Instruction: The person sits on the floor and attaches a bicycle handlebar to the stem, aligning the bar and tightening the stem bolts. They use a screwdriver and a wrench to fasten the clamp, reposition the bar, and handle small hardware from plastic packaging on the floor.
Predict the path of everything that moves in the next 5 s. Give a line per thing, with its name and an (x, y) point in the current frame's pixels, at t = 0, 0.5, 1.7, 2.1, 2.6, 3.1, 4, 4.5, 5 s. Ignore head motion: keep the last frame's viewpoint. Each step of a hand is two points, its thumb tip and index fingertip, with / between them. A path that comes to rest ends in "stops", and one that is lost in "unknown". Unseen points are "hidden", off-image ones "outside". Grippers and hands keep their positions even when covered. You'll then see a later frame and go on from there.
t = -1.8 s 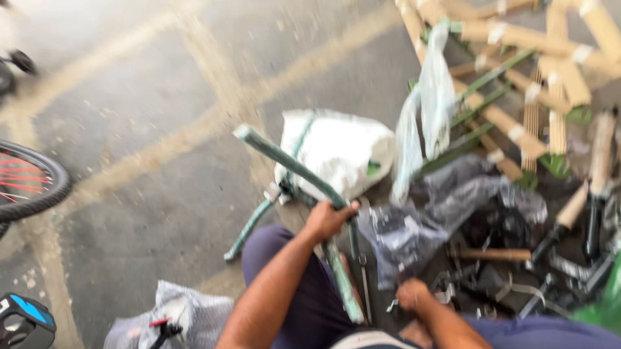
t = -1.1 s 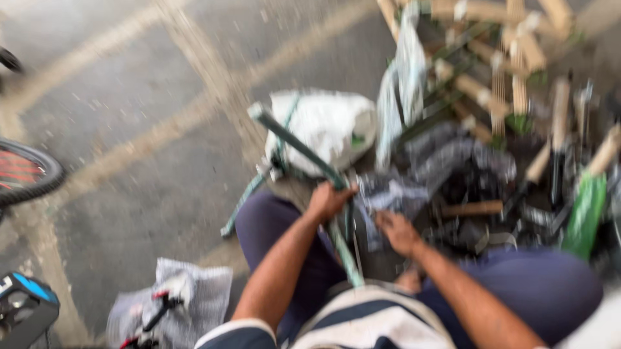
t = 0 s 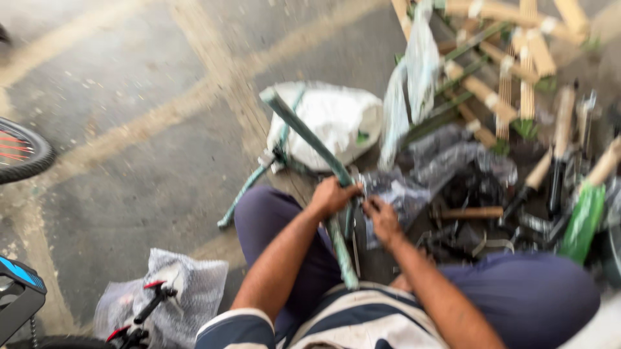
teal plastic-wrapped handlebar with stem: (349, 186) (347, 185) (352, 189) (351, 189) (354, 189) (351, 192) (357, 200) stops
silver L-shaped socket wrench: (368, 204) (370, 200) (364, 204) (409, 186) (414, 180) (413, 202) (419, 180) (424, 195) (371, 209)
left hand: (361, 186)/(350, 187) (361, 185)/(351, 190) (360, 189)/(350, 194) (364, 190)/(354, 195) (366, 190)/(353, 195) (360, 198)/(353, 197) (360, 215)/(358, 201) stops
right hand: (364, 200)/(362, 200) (356, 198)/(359, 201) (361, 199)/(359, 207) (366, 204)/(376, 203) (372, 200)/(379, 203) (368, 205)/(378, 210) (373, 206)/(384, 209) (373, 211)/(385, 216) (366, 209)/(370, 221)

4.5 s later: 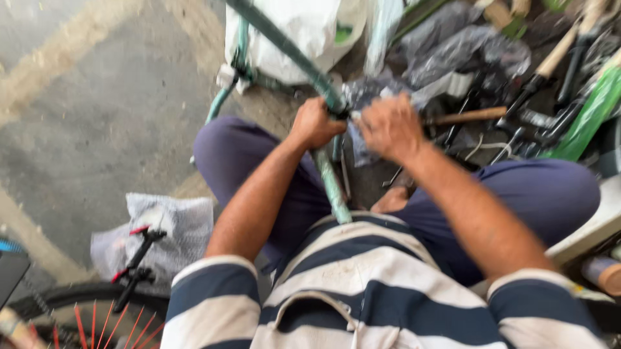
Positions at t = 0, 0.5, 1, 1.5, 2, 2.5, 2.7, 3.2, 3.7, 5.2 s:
teal plastic-wrapped handlebar with stem: (337, 111) (342, 110) (342, 113) (340, 108) (342, 112) (346, 115) (345, 116) (345, 115) (348, 104) (325, 85)
silver L-shaped socket wrench: (417, 99) (355, 121) (418, 99) (415, 116) (413, 83) (363, 127) (375, 128) (421, 111) (416, 113) (455, 129)
left hand: (344, 128)/(340, 111) (345, 127)/(339, 112) (345, 128)/(341, 114) (345, 123)/(341, 109) (346, 128)/(344, 113) (350, 130)/(345, 116) (348, 130)/(345, 116) (347, 132)/(343, 119) (353, 122)/(352, 106) (224, 112)/(215, 80)
right hand: (357, 125)/(371, 129) (349, 122)/(354, 135) (358, 122)/(374, 123) (357, 123)/(371, 129) (362, 119)/(373, 121) (360, 123)/(357, 137) (364, 128)/(371, 132) (355, 127)/(372, 133) (396, 121)/(406, 114) (406, 125)/(412, 111)

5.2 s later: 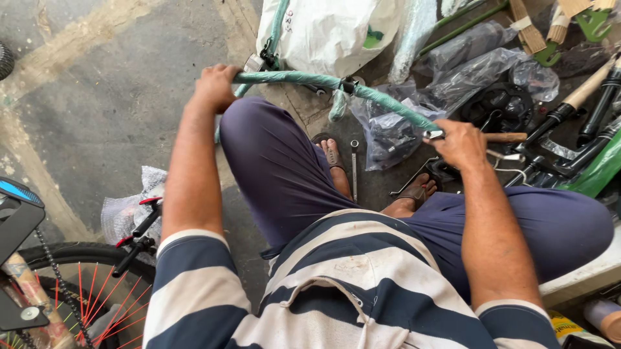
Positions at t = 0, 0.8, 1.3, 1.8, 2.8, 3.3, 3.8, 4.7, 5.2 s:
teal plastic-wrapped handlebar with stem: (347, 86) (340, 85) (336, 84) (329, 86) (343, 83) (346, 80) (351, 70) (322, 67) (328, 102)
silver L-shaped socket wrench: (471, 147) (471, 148) (456, 135) (447, 123) (464, 146) (464, 149) (453, 143) (519, 159) (469, 160)
left hand: (247, 99)/(243, 67) (251, 94)/(238, 83) (242, 84)/(233, 75) (233, 96)/(228, 93) (251, 90)/(240, 76) (287, 55)/(282, 54) (362, 80)/(335, 75) (340, 84)/(325, 56) (349, 107)/(334, 90)
right hand: (422, 137)/(430, 124) (445, 132)/(450, 122) (420, 124)/(442, 117) (420, 130)/(400, 120) (436, 123)/(448, 114) (428, 124)/(445, 123) (425, 125)/(442, 125) (516, 129)/(493, 134) (448, 135)/(446, 134)

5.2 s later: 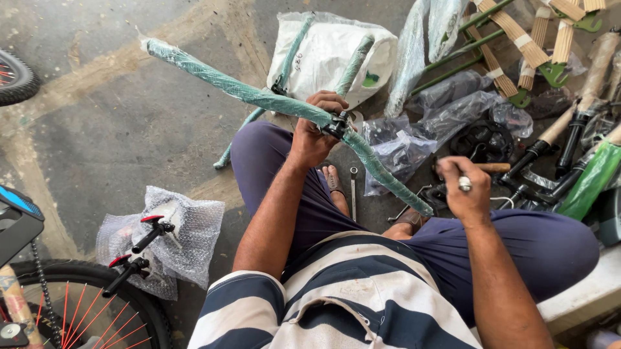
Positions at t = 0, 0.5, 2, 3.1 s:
teal plastic-wrapped handlebar with stem: (337, 125) (348, 145) (350, 149) (323, 103)
silver L-shaped socket wrench: (462, 181) (371, 173) (365, 158) (444, 172)
left hand: (355, 131)/(343, 115) (363, 153)/(361, 132) (362, 158)/(368, 134) (343, 110)/(345, 115)
right hand: (442, 158)/(440, 159) (350, 165)/(356, 150) (342, 160)/(342, 139) (430, 163)/(429, 157)

